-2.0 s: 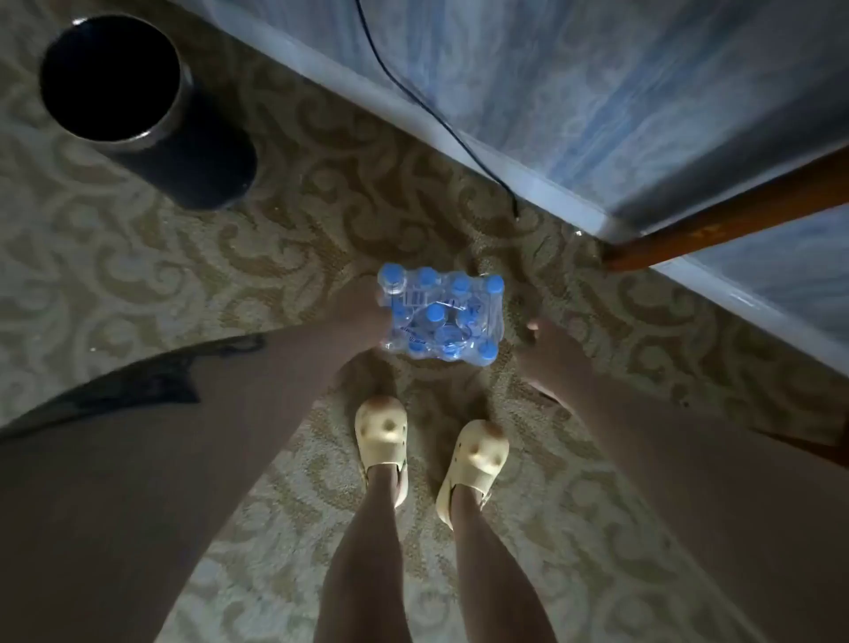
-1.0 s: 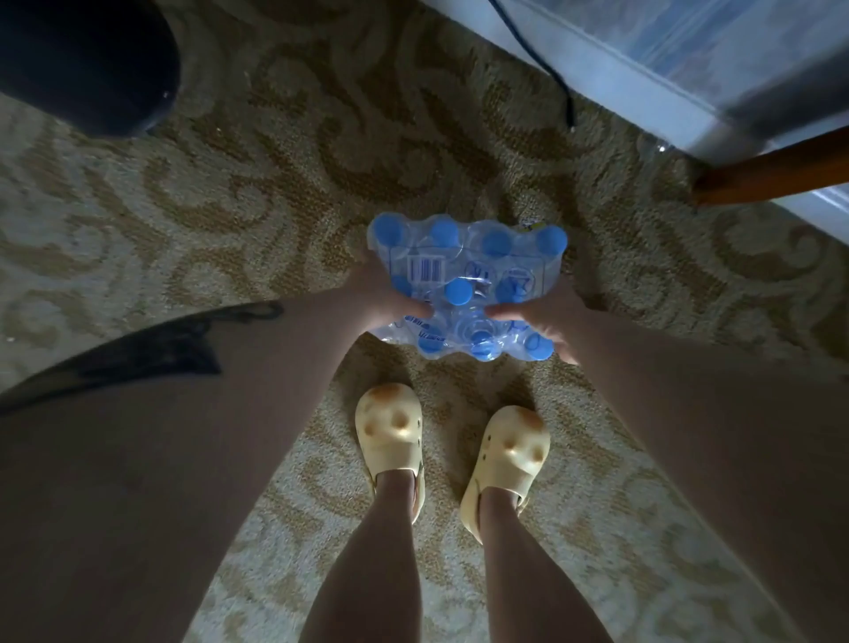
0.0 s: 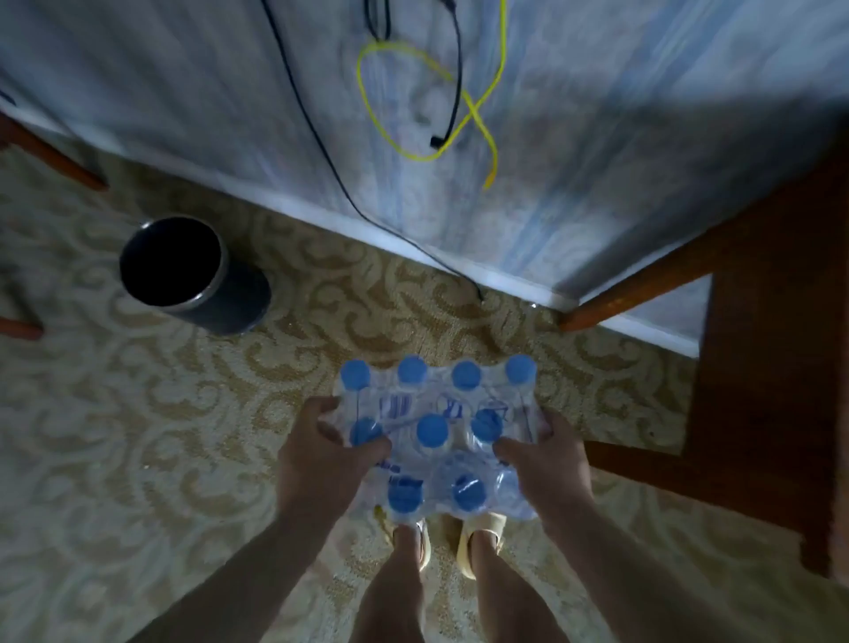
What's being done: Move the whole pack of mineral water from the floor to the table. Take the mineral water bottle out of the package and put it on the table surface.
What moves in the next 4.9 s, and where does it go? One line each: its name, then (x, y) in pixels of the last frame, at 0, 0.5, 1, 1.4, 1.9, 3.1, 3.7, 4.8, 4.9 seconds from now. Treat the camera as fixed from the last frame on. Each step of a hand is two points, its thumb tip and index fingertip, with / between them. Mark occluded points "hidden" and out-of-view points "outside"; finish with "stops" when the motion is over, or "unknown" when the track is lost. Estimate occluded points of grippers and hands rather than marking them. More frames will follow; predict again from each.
shrink-wrapped pack of water bottles: (436, 437) (767, 403) hidden outside outside outside outside outside outside
left hand: (389, 443)/(346, 405) (804, 197)/(533, 35) unknown
right hand: (490, 447)/(520, 411) outside unknown

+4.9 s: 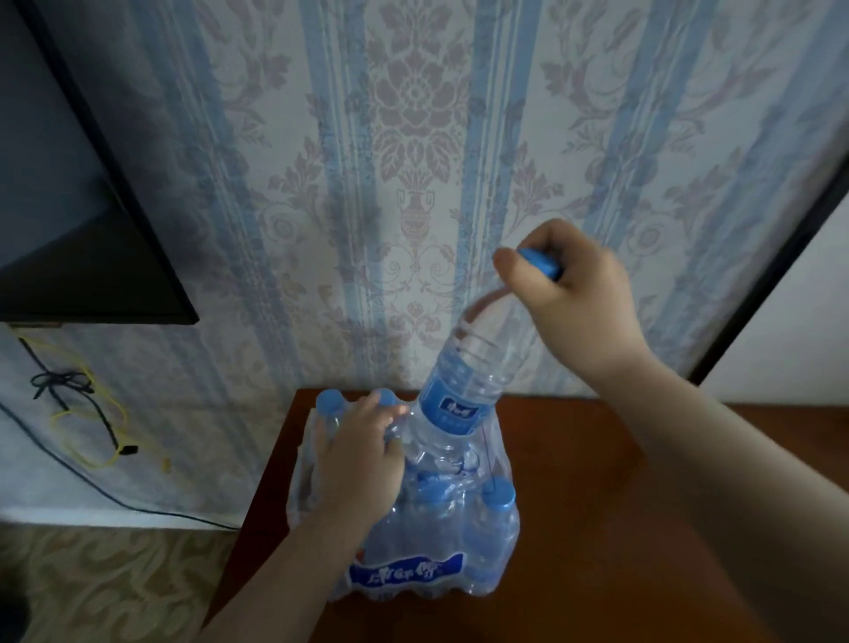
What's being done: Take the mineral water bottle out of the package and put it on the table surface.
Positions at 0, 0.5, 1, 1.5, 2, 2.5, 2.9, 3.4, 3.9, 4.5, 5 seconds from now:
shrink-wrapped pack of water bottles: (409, 501) (391, 490) (386, 491) (401, 499) (402, 501) (411, 502) (411, 499) (413, 477) (414, 469) (413, 475) (419, 487)
clear water bottle with blue cap: (478, 358) (611, 425) (586, 466) (591, 460) stops
clear water bottle with blue cap: hidden hidden hidden (449, 461) (445, 461) (441, 461) (438, 461) (437, 455) (434, 452) (428, 426) (430, 437)
left hand: (389, 432)/(402, 397) (447, 431)/(441, 383) (448, 434)/(441, 388) (384, 436)/(392, 391) (390, 431)/(392, 383) (398, 439)/(394, 380) (406, 444)/(403, 388) (442, 471)/(427, 396) (416, 429)/(418, 419) (443, 432)/(400, 366) (453, 437)/(412, 371)
right hand: (497, 253)/(526, 272) (597, 350)/(631, 359) (581, 421)/(593, 417) (475, 417)/(462, 404) (443, 439)/(445, 423) (442, 444)/(443, 422) (429, 461)/(430, 416) (429, 454)/(422, 407) (421, 454)/(422, 410) (409, 423)/(428, 386) (403, 421)/(429, 401)

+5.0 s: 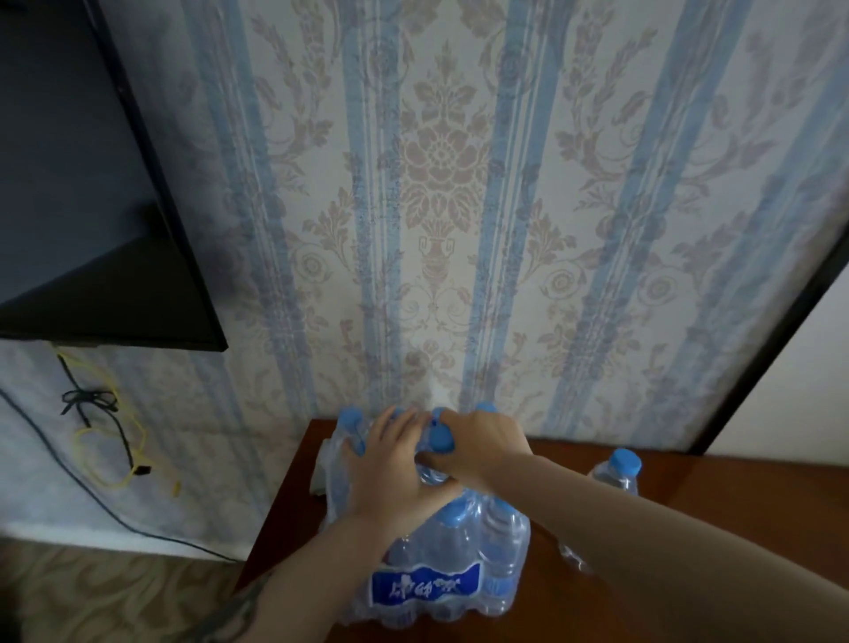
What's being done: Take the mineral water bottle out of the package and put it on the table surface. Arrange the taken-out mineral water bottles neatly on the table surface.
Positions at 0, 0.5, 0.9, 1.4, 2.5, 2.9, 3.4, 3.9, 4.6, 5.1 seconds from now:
shrink-wrapped pack of water bottles: (428, 526) (427, 531) (427, 529) (407, 515) stops
clear water bottle with blue cap: (600, 510) (600, 510) (600, 510) (600, 510) (600, 510) (600, 510) (600, 510) (600, 510) (606, 508) (626, 477)
clear water bottle with blue cap: (443, 475) (447, 475) (464, 425) (668, 461) (792, 558) (758, 462) (725, 419) (723, 410) (760, 399) (760, 399)
left hand: (466, 476)/(428, 408) (477, 513)/(427, 436) (476, 505)/(423, 419) (497, 494)/(462, 431) (658, 621)/(638, 565) (680, 615)/(649, 557) (672, 603)/(662, 550) (655, 611)/(649, 556) (649, 614)/(641, 559) (628, 596)/(623, 542)
right hand: (417, 457)/(444, 439) (415, 423)/(463, 424) (444, 352)/(489, 368) (645, 357)/(696, 392) (744, 509)/(773, 503) (705, 430)/(723, 420) (697, 391)/(715, 386) (697, 382)/(716, 385) (622, 504)/(600, 457) (647, 432)/(656, 425)

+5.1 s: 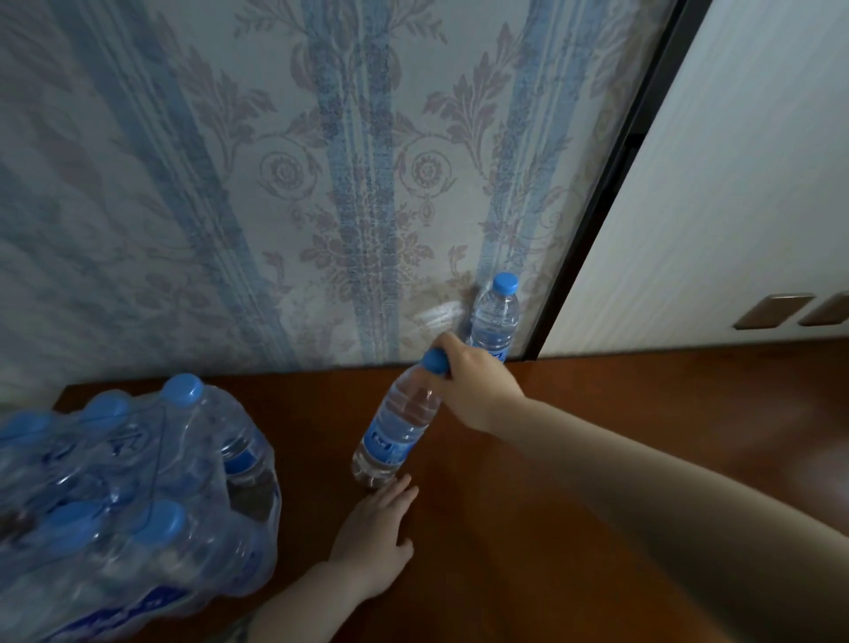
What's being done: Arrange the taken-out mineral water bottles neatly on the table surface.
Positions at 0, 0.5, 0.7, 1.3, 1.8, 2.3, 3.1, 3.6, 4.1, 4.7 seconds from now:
clear water bottle with blue cap: (399, 419) (448, 349) (448, 343) (449, 330) stops
clear water bottle with blue cap: (494, 325) (494, 325) (494, 325) (494, 325) (492, 328) (488, 344) (488, 344) (490, 330) stops
left hand: (413, 533)/(421, 475) (397, 510)/(375, 443) (398, 508)/(374, 441) stops
right hand: (412, 369)/(431, 356) (444, 308)/(443, 290) (447, 299)/(446, 282) (485, 286)/(477, 256) (495, 293)/(495, 275) (473, 298)/(468, 262) (465, 293)/(455, 271) (496, 293)/(496, 269) stops

